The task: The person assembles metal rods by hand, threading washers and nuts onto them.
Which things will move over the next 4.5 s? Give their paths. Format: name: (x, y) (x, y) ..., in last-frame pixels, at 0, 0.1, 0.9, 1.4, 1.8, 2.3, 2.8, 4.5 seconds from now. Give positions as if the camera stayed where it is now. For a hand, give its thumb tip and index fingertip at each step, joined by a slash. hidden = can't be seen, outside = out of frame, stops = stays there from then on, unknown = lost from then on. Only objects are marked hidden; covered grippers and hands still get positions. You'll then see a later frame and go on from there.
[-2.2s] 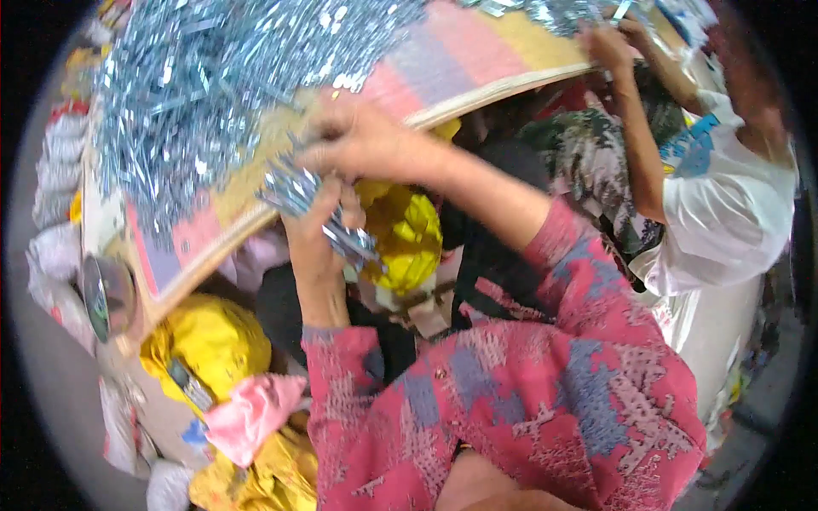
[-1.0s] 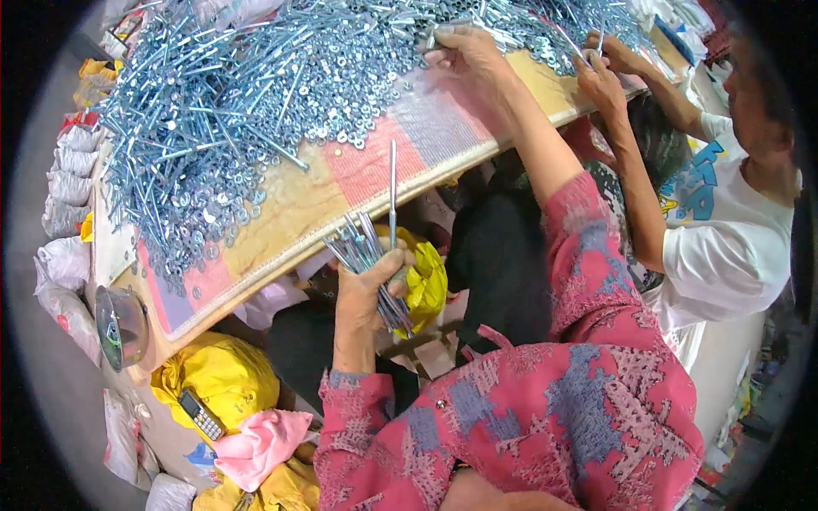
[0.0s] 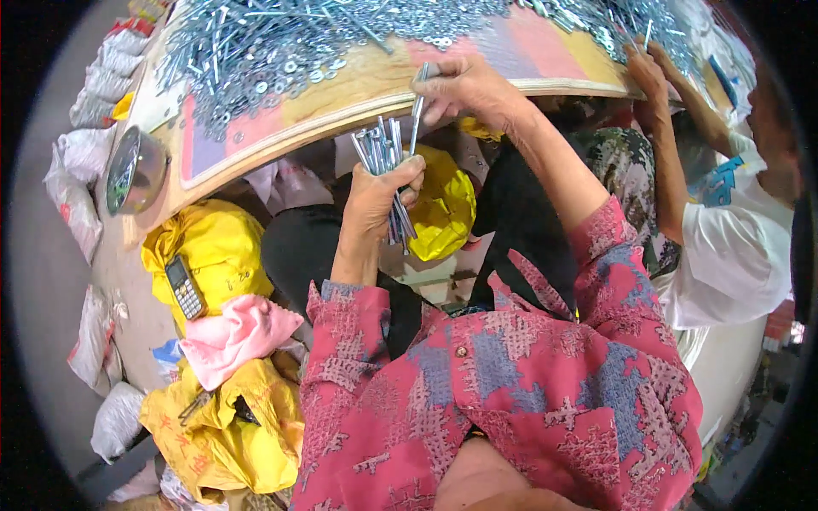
bundle of long metal bolts: (387, 183) (376, 186) (340, 195) (348, 194) (357, 191) (329, 192) (361, 182) (400, 174)
long metal bolt: (415, 123) (405, 124) (337, 129) (360, 121) (371, 115) (325, 120) (381, 111) (432, 109)
short metal sleeve: (423, 77) (412, 74) (348, 157) (364, 153) (375, 152) (335, 147) (382, 146) (426, 142)
flat metal washer: hidden hidden (324, 74) (324, 74) (355, 72) hidden hidden (434, 130)
left hand: (420, 162)/(414, 164) (408, 163)/(402, 164) (353, 162)/(357, 152) (370, 163)/(369, 165) (379, 163)/(380, 161) (344, 153)/(344, 156) (386, 155)/(384, 157) (432, 156)/(425, 154)
right hand: (418, 89)/(417, 91) (402, 99)/(403, 101) (344, 63)/(339, 56) (361, 69)/(370, 58) (373, 67)/(368, 74) (344, 54)/(347, 46) (381, 59)/(377, 64) (457, 48)/(459, 55)

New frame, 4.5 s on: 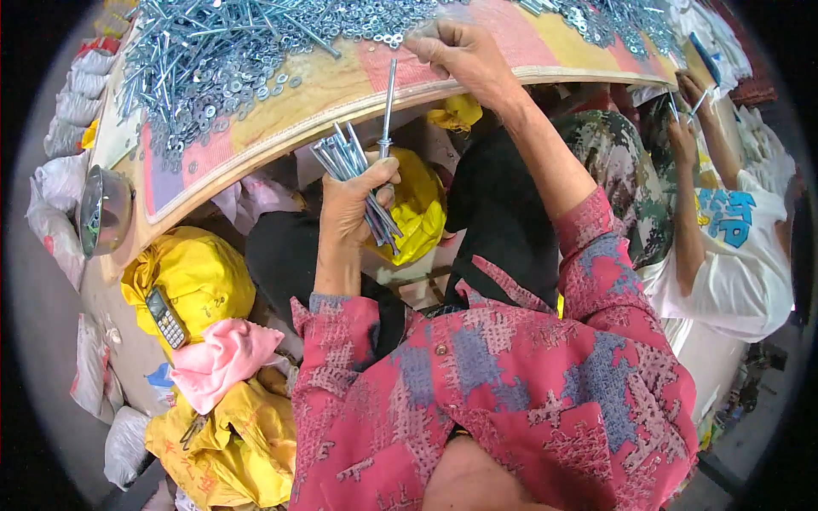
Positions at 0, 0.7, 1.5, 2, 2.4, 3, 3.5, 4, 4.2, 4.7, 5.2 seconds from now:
bundle of long metal bolts: (359, 187) (305, 202) (296, 195) (312, 195) (338, 194) (387, 198) (393, 200) (376, 182) (366, 189) (342, 210) (302, 218)
long metal bolt: (389, 112) (295, 119) (294, 124) (365, 171) hidden hidden hidden hidden hidden hidden hidden
long metal bolt: hidden hidden hidden hidden hidden (425, 123) (421, 127) (407, 109) (396, 114) (372, 146) (296, 140)
short metal sleeve: (385, 149) (311, 156) (308, 158) (352, 182) hidden hidden hidden hidden hidden hidden hidden
short metal sleeve: hidden hidden hidden hidden hidden hidden hidden (454, 41) (436, 58) (378, 112) (308, 172)
flat metal washer: (385, 142) (289, 170) (289, 170) hidden hidden hidden hidden hidden hidden hidden hidden
left hand: (391, 164)/(386, 161) (321, 169)/(322, 167) (313, 173)/(309, 164) (343, 197)/(338, 197) (370, 187)/(365, 174) (407, 173)/(412, 166) (414, 172)/(413, 176) (405, 158)/(408, 159) (395, 162)/(396, 165) (372, 182)/(369, 185) (315, 181)/(319, 169)
right hand: (412, 43)/(416, 50) (336, 159)/(338, 147) (307, 203)/(296, 186) (380, 172)/(374, 152) (356, 170)/(357, 169) (422, 91)/(426, 99) (520, 11)/(530, 15) (461, 33)/(444, 31) (441, 52)/(425, 48) (363, 106)/(358, 104) (300, 89)/(310, 86)

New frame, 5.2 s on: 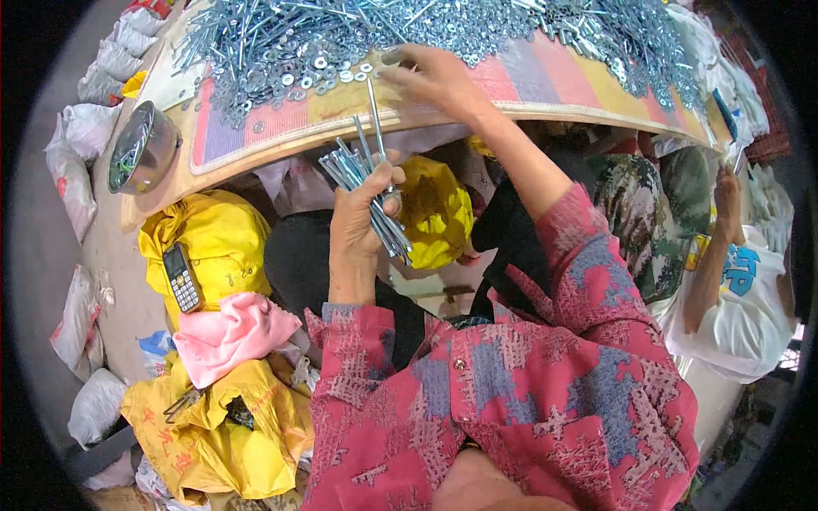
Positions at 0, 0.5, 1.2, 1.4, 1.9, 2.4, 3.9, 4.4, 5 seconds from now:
bundle of long metal bolts: (367, 199) (381, 191) (383, 180) (376, 177) (381, 183) (385, 188) (429, 171) (422, 183) (383, 181)
long metal bolt: (377, 125) (400, 115) (399, 105) (392, 104) (393, 108) (407, 116) (462, 107) (462, 119) (400, 100)
short metal sleeve: (382, 157) (401, 150) (402, 137) (396, 137) (398, 139) (407, 151) (456, 136) (451, 152) (402, 136)
flat metal washer: hidden (398, 73) (401, 133) (395, 134) (397, 136) (407, 148) (458, 130) (454, 146) (401, 129)
left hand: (389, 166)/(391, 158) (406, 158)/(407, 155) (406, 145)/(405, 141) (402, 146)/(401, 143) (405, 145)/(403, 143) (414, 158)/(412, 155) (463, 147)/(457, 146) (455, 163)/(449, 158) (411, 149)/(407, 148)
right hand: (386, 81)/(393, 82) (405, 69)/(409, 77) (415, 45)/(429, 36) (433, 16)/(440, 13) (389, 48)/(392, 42) (416, 68)/(418, 70) (507, 46)/(515, 43) (481, 77)/(480, 83) (441, 96)/(442, 88)

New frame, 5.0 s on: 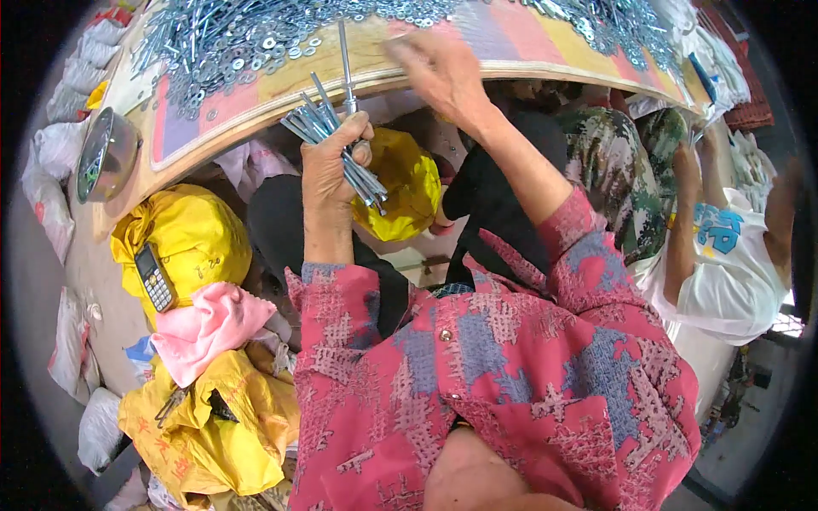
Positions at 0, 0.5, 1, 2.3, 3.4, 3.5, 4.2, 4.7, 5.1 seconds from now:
bundle of long metal bolts: (336, 153) (340, 145) (298, 138) (382, 169) (379, 153) (373, 159) (316, 183) (327, 168) (331, 167)
long metal bolt: (346, 70) (343, 65) (328, 83) hidden hidden hidden hidden hidden hidden
long metal bolt: hidden hidden hidden (420, 98) (411, 84) (407, 89) (318, 100) (333, 89) (332, 88)
short metal sleeve: hidden hidden hidden hidden (453, 30) (444, 34) (320, 133) (341, 122) (339, 119)
flat metal washer: hidden hidden hidden hidden hidden hidden (308, 44) (328, 48) (330, 74)
left hand: (362, 118)/(358, 118) (357, 111)/(356, 104) (351, 128)/(349, 127) (407, 143)/(408, 144) (406, 125)/(405, 131) (401, 129)/(399, 135) (308, 134)/(329, 127) (345, 128)/(349, 126) (343, 126)/(347, 123)
right hand: (388, 60)/(389, 54) (361, 116)/(356, 90) (356, 151)/(351, 134) (421, 74)/(420, 90) (462, 23)/(446, 19) (453, 27)/(438, 24) (319, 62)/(323, 75) (332, 42)/(335, 47) (340, 74)/(333, 67)

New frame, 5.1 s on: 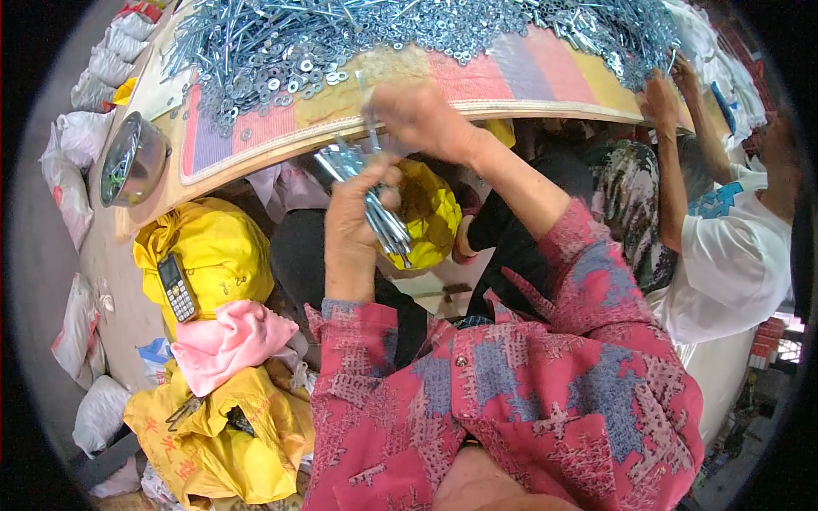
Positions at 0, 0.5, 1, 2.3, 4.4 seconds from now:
bundle of long metal bolts: (367, 201) (360, 195) (392, 197) (403, 198) (349, 198)
long metal bolt: (371, 120) (367, 115) (417, 122) (439, 127) (407, 158)
short metal sleeve: (376, 153) (374, 149) (414, 156) (434, 161) (391, 178)
flat metal washer: (369, 106) (372, 146) (417, 152) (436, 156) (395, 177)
left hand: (380, 160)/(384, 156) (385, 156)/(383, 154) (422, 163)/(419, 163) (437, 169)/(428, 169) (389, 192)/(382, 188)
right hand: (380, 107)/(373, 99) (378, 52)/(383, 47) (424, 78)/(423, 79) (453, 77)/(447, 79) (443, 143)/(438, 128)

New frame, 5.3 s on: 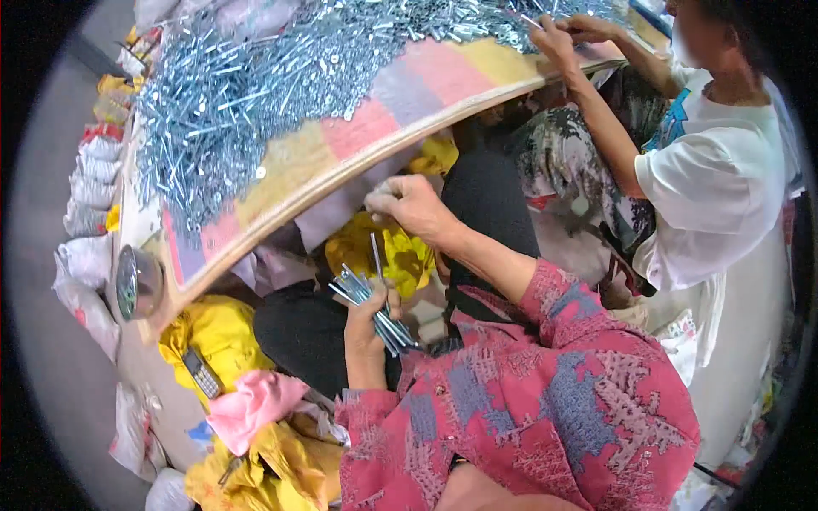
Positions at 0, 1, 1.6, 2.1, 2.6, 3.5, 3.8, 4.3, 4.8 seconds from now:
bundle of long metal bolts: (372, 310) (364, 223) (347, 233) (321, 250) (297, 272) (316, 259) (315, 258) (310, 266) (320, 268)
long metal bolt: (378, 262) (385, 156) (366, 164) (332, 179) (276, 217) (301, 198) (310, 181) (318, 193) (331, 193)
short metal sleeve: hidden hidden (392, 95) (328, 191) (298, 248) (320, 238) (320, 219) (322, 125) hidden
left hand: (382, 286)/(385, 280) (383, 198)/(389, 203) (367, 204)/(374, 209) (327, 217)/(337, 216) (282, 240)/(295, 226) (307, 227)/(320, 222) (309, 221)/(330, 220) (319, 235)/(328, 231) (331, 238)/(338, 240)
right hand: (369, 202)/(373, 209) (434, 32)/(448, 31) (395, 78)/(388, 85) (326, 188)/(338, 192) (266, 162)/(274, 156) (314, 227)/(311, 230) (306, 200)/(308, 202) (314, 116)/(313, 124) (315, 150)/(327, 153)

